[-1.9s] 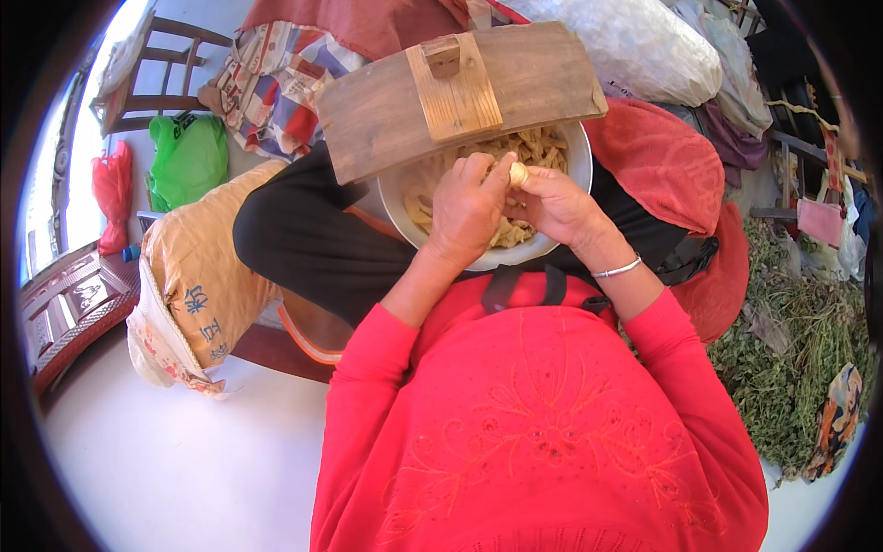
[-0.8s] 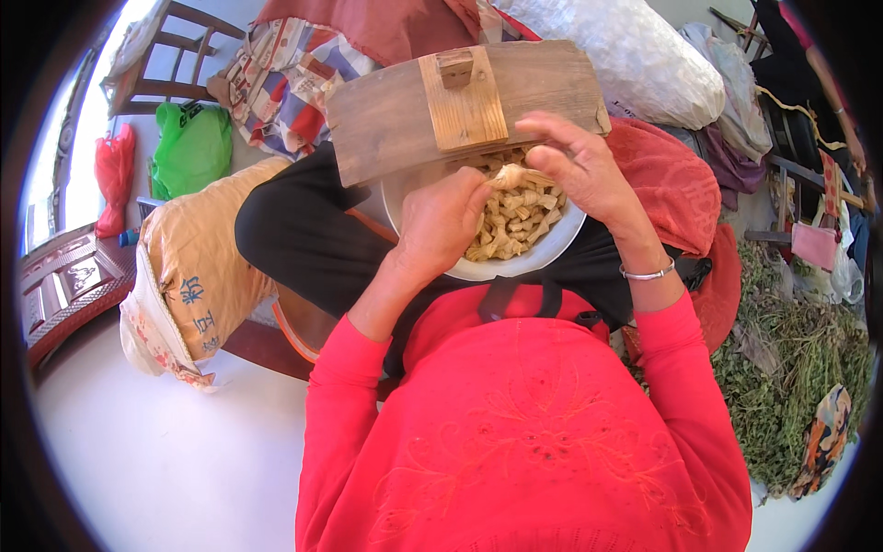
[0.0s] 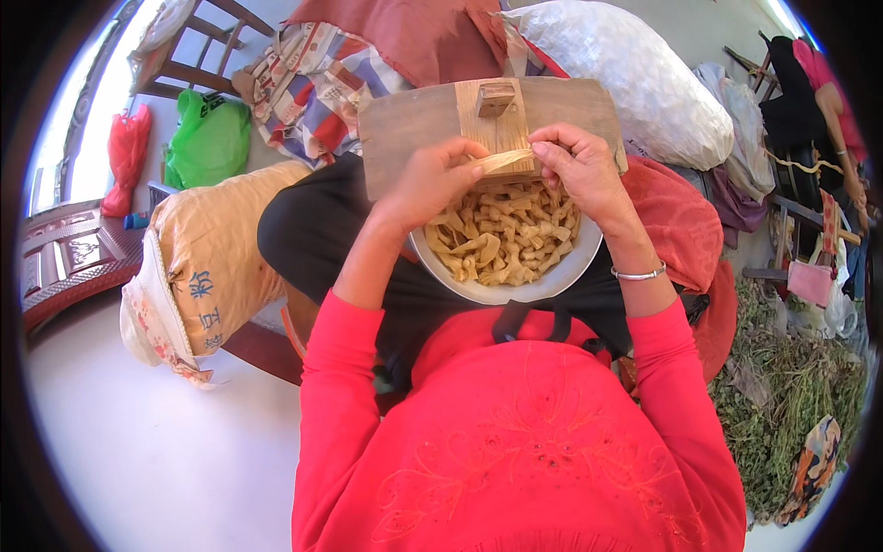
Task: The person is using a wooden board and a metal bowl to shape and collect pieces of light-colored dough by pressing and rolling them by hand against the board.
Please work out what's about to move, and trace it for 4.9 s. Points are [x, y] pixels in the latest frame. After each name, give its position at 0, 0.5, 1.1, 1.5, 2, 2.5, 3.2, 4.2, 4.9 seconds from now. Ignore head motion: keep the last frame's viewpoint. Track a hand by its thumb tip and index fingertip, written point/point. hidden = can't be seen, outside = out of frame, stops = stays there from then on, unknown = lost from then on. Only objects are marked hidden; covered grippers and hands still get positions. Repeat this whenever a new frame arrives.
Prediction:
pale yellow dough strip: [502, 160] [459, 139] [546, 318] [562, 176] [541, 201] [538, 186] [530, 212] [492, 148] [518, 220]
left hand: [486, 165]/[490, 165] [446, 133]/[446, 136] [541, 281]/[534, 274] [570, 208]/[570, 180] [524, 215]/[527, 195] [530, 191]/[527, 180] [510, 218]/[506, 212] [469, 138]/[471, 141] [508, 194]/[505, 210]
right hand: [532, 148]/[526, 152] [527, 149]/[526, 142] [552, 313]/[571, 310] [551, 175]/[539, 157] [530, 201]/[523, 203] [536, 202]/[529, 191] [544, 224]/[548, 231] [518, 142]/[514, 144] [535, 211]/[549, 221]

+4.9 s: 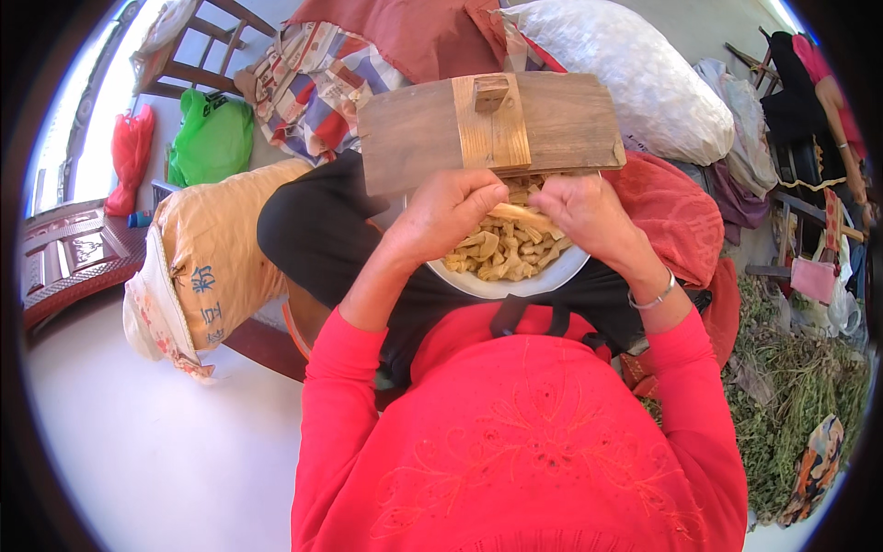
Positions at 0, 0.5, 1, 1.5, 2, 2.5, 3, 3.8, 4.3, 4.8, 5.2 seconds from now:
pale yellow dough strip: [516, 214] [597, 187] [531, 207] [529, 183] [522, 210] [533, 214] [543, 215] [496, 140] [477, 158] [557, 204] [596, 235]
left hand: [505, 187]/[502, 204] [595, 234]/[594, 198] [514, 215]/[520, 200] [522, 189]/[510, 183] [503, 219]/[499, 217] [508, 218]/[504, 209] [523, 215]/[519, 208] [471, 141]/[471, 137] [469, 160]/[470, 150] [518, 218]/[514, 225] [545, 227]/[563, 226]
right hand: [533, 205]/[547, 215] [578, 187]/[575, 162] [523, 201]/[515, 217] [529, 197]/[525, 189] [532, 215]/[535, 208] [549, 226]/[564, 223] [548, 195]/[531, 205] [524, 136]/[519, 137] [547, 192]/[535, 164] [570, 167]/[588, 178] [576, 243]/[548, 231]

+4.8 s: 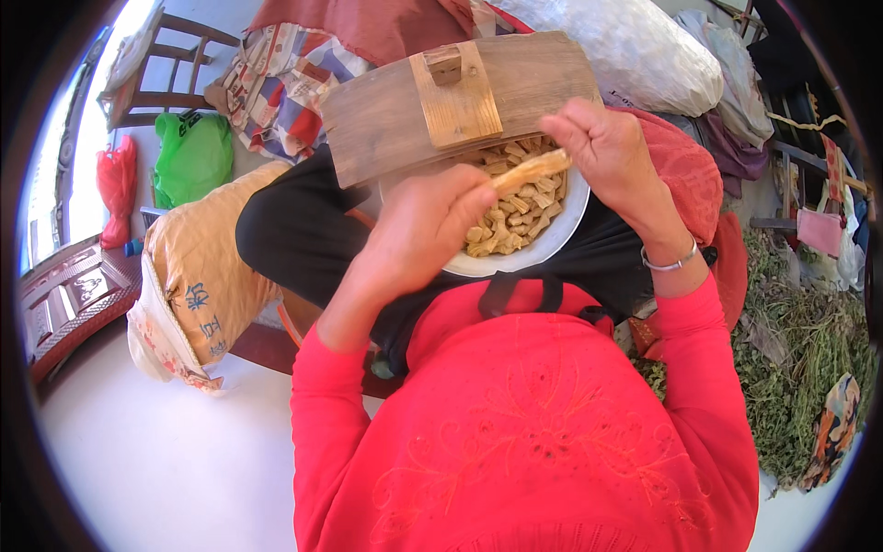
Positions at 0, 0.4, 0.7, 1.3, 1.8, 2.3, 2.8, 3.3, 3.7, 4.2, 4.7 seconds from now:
pale yellow dough strip: [528, 171] [569, 200] [511, 146] [516, 184] [515, 164] [509, 166] [505, 168] [465, 113] [458, 109] [483, 187] [527, 152]
left hand: [486, 191]/[485, 200] [511, 198]/[535, 194] [523, 177]/[529, 164] [510, 199]/[517, 162] [501, 161]/[508, 165] [483, 187]/[480, 181] [473, 183]/[467, 174] [434, 119]/[437, 118] [410, 110]/[407, 109] [462, 185]/[470, 188] [547, 198]/[534, 140]
right hand: [538, 129]/[562, 139] [546, 212]/[512, 202] [515, 144]/[507, 131] [511, 186]/[497, 186] [522, 162]/[515, 155] [549, 140]/[536, 137] [541, 155]/[539, 157] [495, 103]/[491, 108] [494, 120]/[495, 116] [488, 165]/[513, 166] [535, 173]/[532, 137]

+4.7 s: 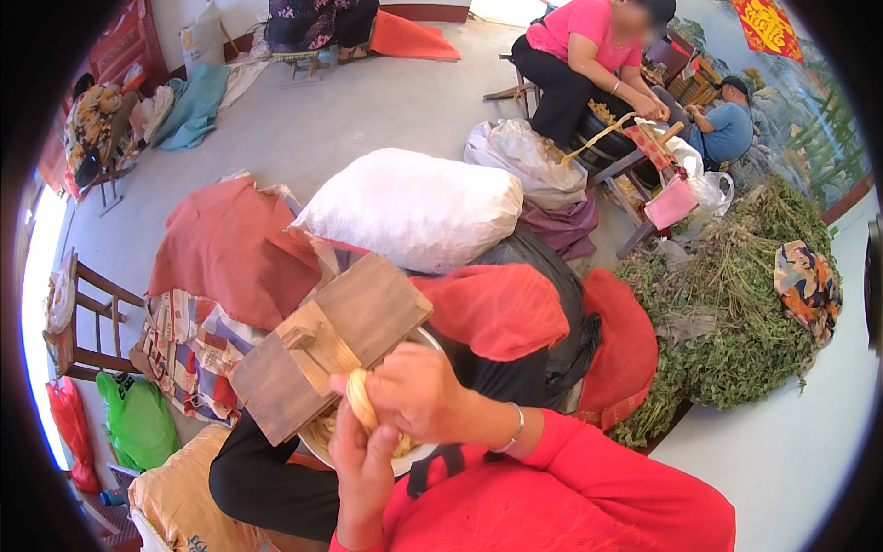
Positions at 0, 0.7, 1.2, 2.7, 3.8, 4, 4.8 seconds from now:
pale yellow dough strip: [360, 397] [379, 395] [379, 394] [354, 396] [384, 385] [382, 392] [376, 400]
left hand: [385, 420]/[366, 381] [382, 407]/[373, 388] [372, 418]/[390, 430] [344, 399]/[359, 400] [372, 402]/[368, 390] [376, 402]/[367, 386] [370, 428]/[366, 421]
right hand: [371, 408]/[355, 391] [376, 397]/[365, 399] [375, 366]/[373, 362] [329, 368]/[349, 364] [374, 385]/[383, 399] [377, 388]/[376, 406] [376, 325]/[371, 316]

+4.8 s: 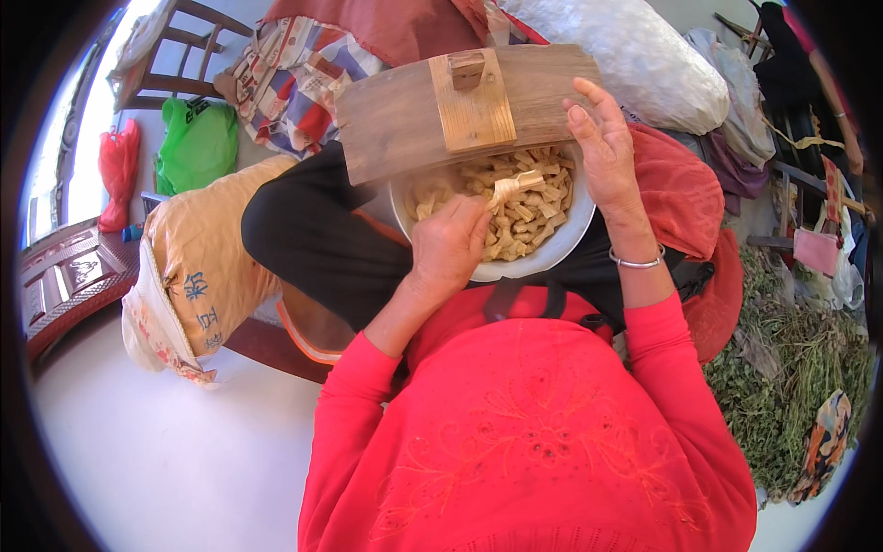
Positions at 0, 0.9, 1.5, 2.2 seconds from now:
pale yellow dough strip: [510, 186] [471, 121] [511, 177] [523, 148]
left hand: [485, 213]/[486, 202] [447, 115]/[449, 117] [499, 186]/[493, 193] [531, 175]/[533, 149]
right hand: [571, 107]/[563, 97] [498, 119]/[497, 114] [513, 148]/[536, 161] [527, 148]/[519, 125]

